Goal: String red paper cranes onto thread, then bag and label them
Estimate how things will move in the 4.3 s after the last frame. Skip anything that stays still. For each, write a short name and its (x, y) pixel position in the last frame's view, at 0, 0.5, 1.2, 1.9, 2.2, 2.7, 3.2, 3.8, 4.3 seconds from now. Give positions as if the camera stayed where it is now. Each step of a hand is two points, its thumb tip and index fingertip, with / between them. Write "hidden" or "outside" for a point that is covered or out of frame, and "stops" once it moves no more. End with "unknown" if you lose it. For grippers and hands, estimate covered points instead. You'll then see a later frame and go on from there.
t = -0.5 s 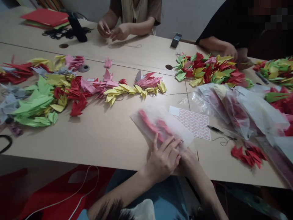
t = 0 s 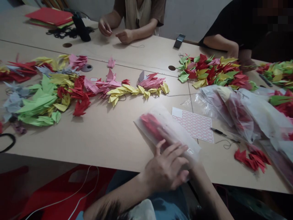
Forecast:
translucent plastic bag: (166, 137) (170, 140) (167, 136) (172, 137) (173, 140) (170, 136) (167, 137) stops
compact string of red paper cranes: (155, 127) (161, 133) (162, 134) (154, 135) (156, 135) (154, 136) (152, 137) (151, 140) (153, 137)
long string of red paper cranes: (80, 98) (80, 98) (80, 98) (80, 98) (80, 98) (80, 98) (80, 98) (80, 98) (100, 131)
left hand: (186, 170)/(185, 162) (159, 131)/(163, 121) (160, 141)/(162, 128) (155, 135)/(155, 122) (158, 137)/(154, 122) (158, 141)/(155, 125) (153, 141)/(153, 125) (86, 111)/(86, 103) (102, 138)/(101, 127)
right hand: (169, 162)/(168, 150) (176, 149)/(171, 142) (173, 145)/(173, 131) (160, 140)/(158, 127) (161, 141)/(157, 129) (157, 138)/(153, 127) (154, 137)/(153, 125) (156, 139)/(158, 123) (143, 135)/(140, 125)

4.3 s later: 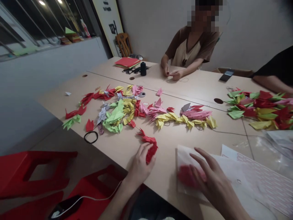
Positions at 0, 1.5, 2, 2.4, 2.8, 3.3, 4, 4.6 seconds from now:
long string of red paper cranes: (149, 147) (158, 144) (161, 140) (163, 134) (224, 137) (284, 165) outside (278, 203)
left hand: (152, 154)/(153, 144) (143, 129)/(151, 132) (153, 106)/(155, 111) (197, 100)/(194, 106) (284, 87)/(269, 67) outside outside/(286, 165) (292, 174)/(267, 163)
right hand: (194, 167)/(190, 155) (157, 124)/(159, 130) (163, 126)/(161, 128) (182, 112)/(177, 108) unknown

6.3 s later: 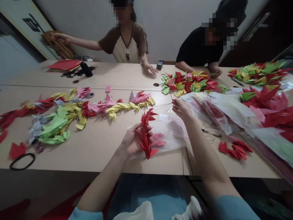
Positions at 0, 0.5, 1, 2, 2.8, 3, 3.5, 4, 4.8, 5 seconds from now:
translucent plastic bag: (157, 138) (157, 138) (157, 138) (157, 138) (152, 139) (139, 140) (98, 129) (96, 132) (92, 132) (92, 132)
compact string of red paper cranes: (157, 138) (157, 138) (157, 138) (157, 138) (154, 140) (136, 140) (94, 131) (88, 134) stops
long string of red paper cranes: (146, 133) (145, 124) (145, 124) (165, 130) (189, 139) (189, 139) (191, 141) stops
left hand: (144, 124)/(147, 125) (140, 119)/(145, 119) (150, 122)/(149, 122) (116, 119)/(118, 121) (156, 148)/(160, 136) (139, 149)/(143, 138) (98, 137)/(102, 128) (118, 132)/(118, 123) stops
right hand: (174, 98)/(174, 100) (150, 139)/(154, 127) (154, 131)/(155, 127) (174, 130)/(175, 129) (178, 137)/(176, 130) (170, 136)/(168, 133) (171, 138)/(168, 134) (153, 144)/(153, 138) (130, 134)/(133, 137) (140, 133)/(144, 135)

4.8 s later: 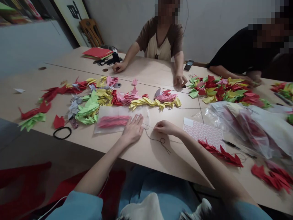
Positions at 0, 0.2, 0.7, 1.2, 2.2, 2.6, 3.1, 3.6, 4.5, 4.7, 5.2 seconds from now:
right hand: (155, 129)/(156, 133) (165, 131)/(168, 134) (170, 134)/(171, 137) (149, 131)/(150, 134) (148, 128)/(148, 132) (176, 135)/(177, 138) (209, 134)/(207, 137) (156, 125)/(153, 127) (153, 125)/(152, 126) (151, 125)/(151, 128) (165, 123)/(166, 127)

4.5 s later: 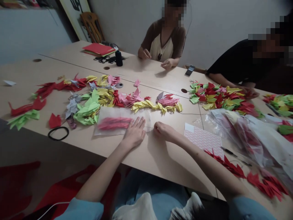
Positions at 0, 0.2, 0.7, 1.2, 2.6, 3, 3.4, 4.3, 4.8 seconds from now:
long string of red paper cranes: (225, 164) (225, 164) (225, 164) (225, 164) (225, 164) (225, 164) (231, 162) (223, 164) (201, 161)
left hand: (145, 130)/(145, 120) (145, 130)/(145, 120) (145, 130)/(145, 120) (147, 129)/(143, 118) (139, 120)/(141, 121) (146, 124)/(145, 120) (195, 152)/(200, 152) (184, 150)/(182, 152) (153, 143)/(156, 137)
right hand: (156, 129)/(154, 130) (154, 129)/(154, 132) (170, 129)/(170, 132) (154, 104)/(152, 108) (141, 119)/(143, 118) (177, 127)/(175, 125) (212, 158)/(214, 151) (212, 164)/(211, 159) (198, 168)/(191, 159)

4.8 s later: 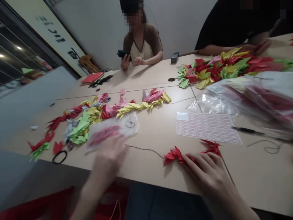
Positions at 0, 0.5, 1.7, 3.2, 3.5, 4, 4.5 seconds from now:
long string of red paper cranes: (190, 155) (185, 158) (183, 159) (179, 163) (179, 165) stops
left hand: (126, 147)/(129, 139) (166, 159)/(168, 155) (152, 157)/(152, 145) (165, 162)/(166, 160) (165, 163)/(164, 163) (169, 166)/(167, 160) (162, 162)/(165, 156)
right hand: (192, 165)/(181, 156) (198, 165)/(195, 151) (173, 161)/(173, 161) (184, 163)/(181, 160) (183, 168)/(185, 169) (179, 167)/(182, 170) (182, 167)/(182, 169)

